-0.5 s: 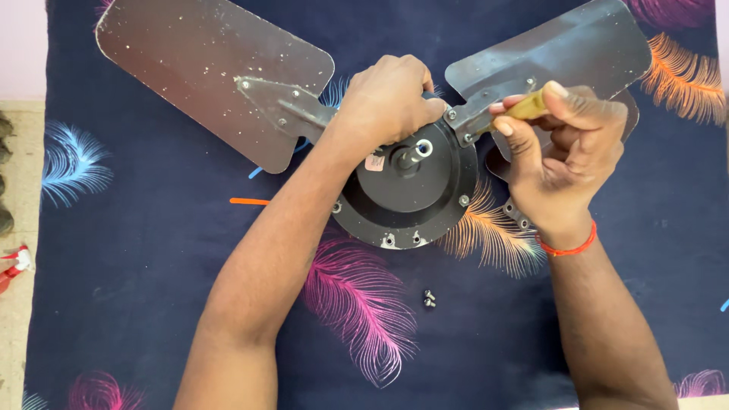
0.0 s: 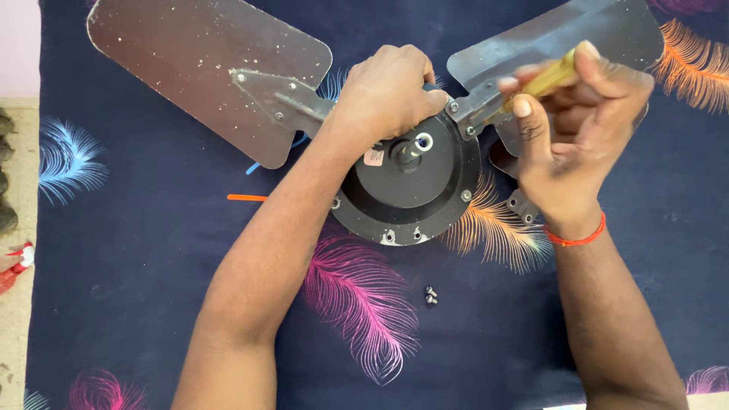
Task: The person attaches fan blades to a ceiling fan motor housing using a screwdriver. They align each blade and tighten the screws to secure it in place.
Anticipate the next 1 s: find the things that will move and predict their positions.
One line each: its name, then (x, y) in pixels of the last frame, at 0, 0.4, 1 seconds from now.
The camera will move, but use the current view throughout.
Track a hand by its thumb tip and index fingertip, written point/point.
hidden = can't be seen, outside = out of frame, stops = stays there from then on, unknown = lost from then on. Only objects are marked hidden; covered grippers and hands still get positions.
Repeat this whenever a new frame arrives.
right hand: (514, 97)/(579, 69) (501, 103)/(565, 52) (503, 89)/(576, 41)

